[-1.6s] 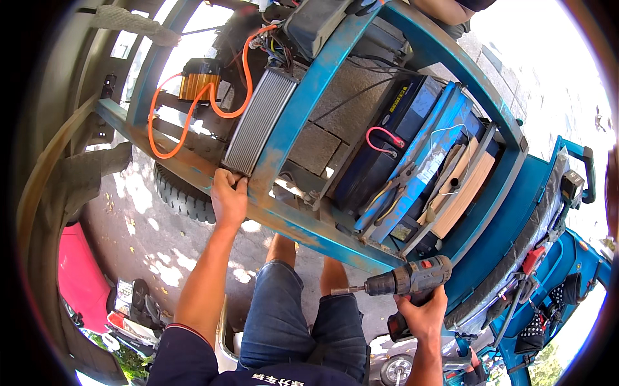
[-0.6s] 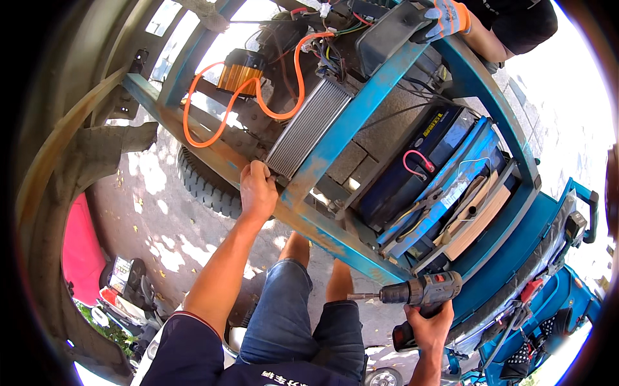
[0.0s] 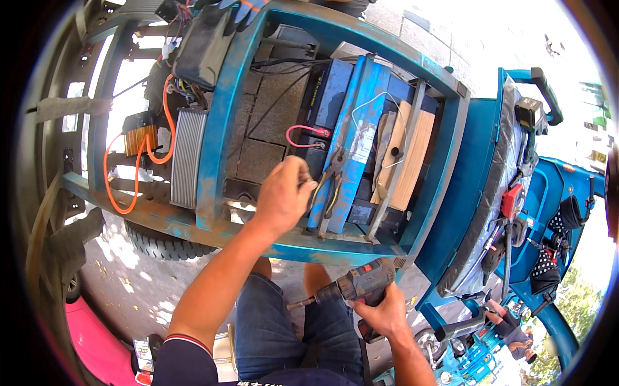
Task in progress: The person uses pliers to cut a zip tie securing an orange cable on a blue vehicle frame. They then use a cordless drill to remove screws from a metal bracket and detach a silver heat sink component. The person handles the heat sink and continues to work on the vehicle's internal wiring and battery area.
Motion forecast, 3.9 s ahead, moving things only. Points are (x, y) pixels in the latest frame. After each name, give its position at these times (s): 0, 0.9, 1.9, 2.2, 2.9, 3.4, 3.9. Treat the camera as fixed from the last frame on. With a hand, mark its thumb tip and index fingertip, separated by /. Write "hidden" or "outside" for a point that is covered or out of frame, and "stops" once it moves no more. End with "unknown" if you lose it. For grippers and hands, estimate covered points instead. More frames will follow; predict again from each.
cordless drill: (362, 282) (401, 276) (264, 102) (151, 38) (159, 80) (183, 53) (176, 56)
metal socket bit: (299, 304) (351, 294) (206, 186) hidden hidden hidden hidden
left hand: (310, 183)/(302, 173) (339, 172)/(342, 164) (180, 134)/(171, 125) (191, 123)/(181, 112) (200, 120)/(187, 111) (206, 126)/(196, 117) (205, 128)/(198, 121)
right hand: (355, 302)/(373, 279) (391, 296)/(403, 275) (276, 122)/(267, 68) (178, 20)/(160, 7) (168, 74)/(164, 73) (173, 93)/(173, 89) (172, 95)/(170, 91)

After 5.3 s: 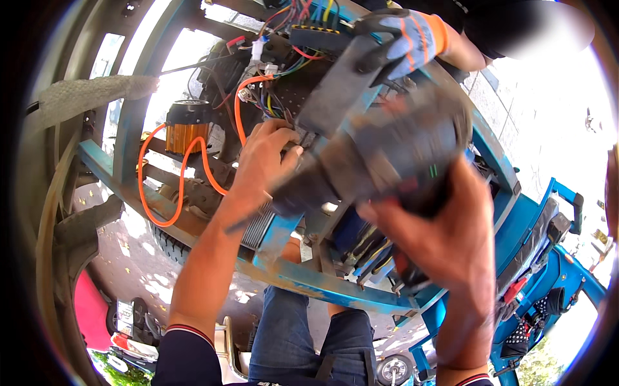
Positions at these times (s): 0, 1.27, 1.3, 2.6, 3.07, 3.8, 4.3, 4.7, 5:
cordless drill: (387, 154) (382, 270) (383, 271) (387, 273) (401, 276) (389, 272) stops
metal socket bit: (244, 223) (346, 258) (346, 260) (350, 262) (348, 259) stops
left hand: (296, 149)/(293, 137) (296, 145)/(297, 141) (297, 145)/(297, 142) (286, 132)/(283, 117) (242, 155)/(244, 149) (295, 147)/(294, 144) (290, 147)/(289, 142) (299, 147)/(292, 145) (301, 148)/(291, 146)
right hand: (377, 206)/(396, 145) (367, 293)/(380, 284) (368, 293)/(381, 284) (380, 275)/(400, 254) (365, 199)/(323, 193) (368, 294)/(368, 288) (411, 227)/(430, 213) (410, 223)/(429, 203) (410, 226)/(430, 204)

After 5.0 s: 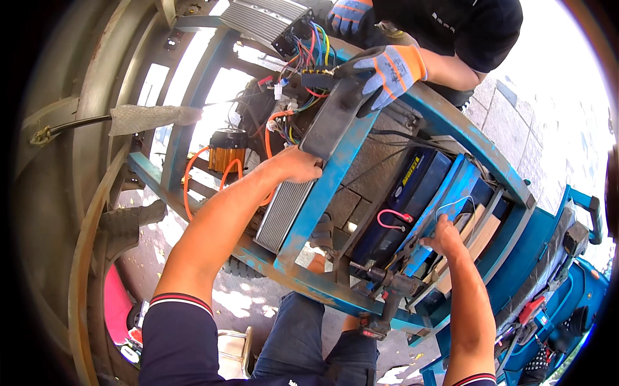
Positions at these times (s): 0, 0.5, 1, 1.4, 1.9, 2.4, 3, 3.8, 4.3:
left hand: (319, 170)/(312, 169) (318, 170)/(311, 172) (320, 169)/(315, 172) (313, 167)/(311, 167) (387, 244)/(387, 239) (411, 246)/(413, 239) (392, 249)/(391, 234) (294, 229)/(283, 196) (291, 222)/(293, 188)

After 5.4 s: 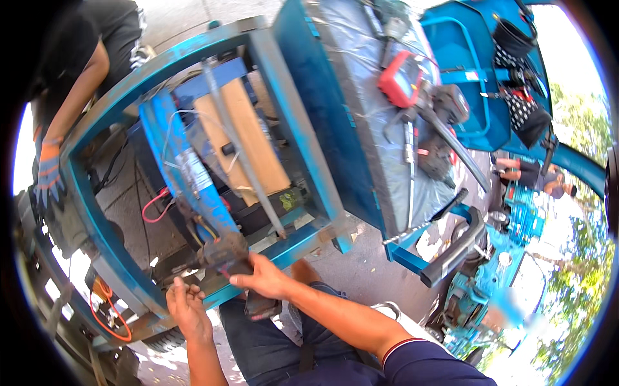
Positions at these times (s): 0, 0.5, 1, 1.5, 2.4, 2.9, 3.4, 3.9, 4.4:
cordless drill: (224, 254) (325, 293) (392, 293) (374, 290) (385, 292) (382, 283) (325, 292) (235, 309) (209, 304)
metal socket bit: (180, 269) (244, 268) (319, 255) (396, 133) hidden hidden hidden hidden hidden
thin screwdriver bit: hidden hidden hidden hidden (422, 169) (278, 303) hidden hidden hidden
left hand: (174, 280)/(182, 281) (281, 258)/(288, 259) (378, 242)/(385, 236) (400, 145)/(384, 139) (413, 208)/(426, 203) (345, 282)/(361, 264) (258, 326)/(250, 308) (208, 308)/(202, 306) (191, 307)/(183, 307)
right hand: (234, 281)/(230, 257) (306, 312)/(301, 299) (359, 309)/(360, 290) (359, 309)/(354, 301) (373, 311)/(370, 304) (367, 308)/(358, 293) (321, 321)/(307, 302) (259, 329)/(251, 320) (238, 325)/(228, 312)

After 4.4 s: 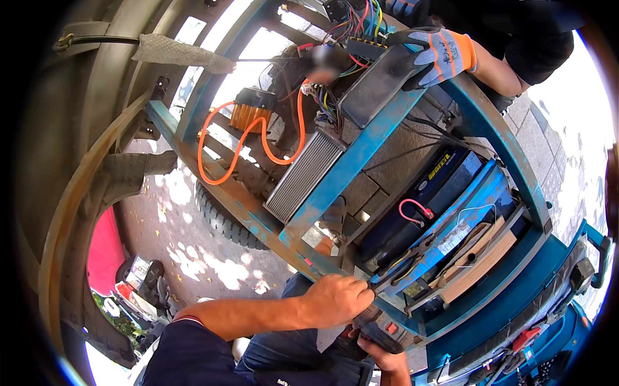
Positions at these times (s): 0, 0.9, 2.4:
cordless drill: (381, 326) (336, 82) (296, 57)
left hand: (355, 303)/(356, 300) (332, 171)/(326, 147) (336, 184)/(316, 142)
right hand: (358, 344)/(363, 330) (390, 104)/(371, 45) (336, 48)/(326, 33)

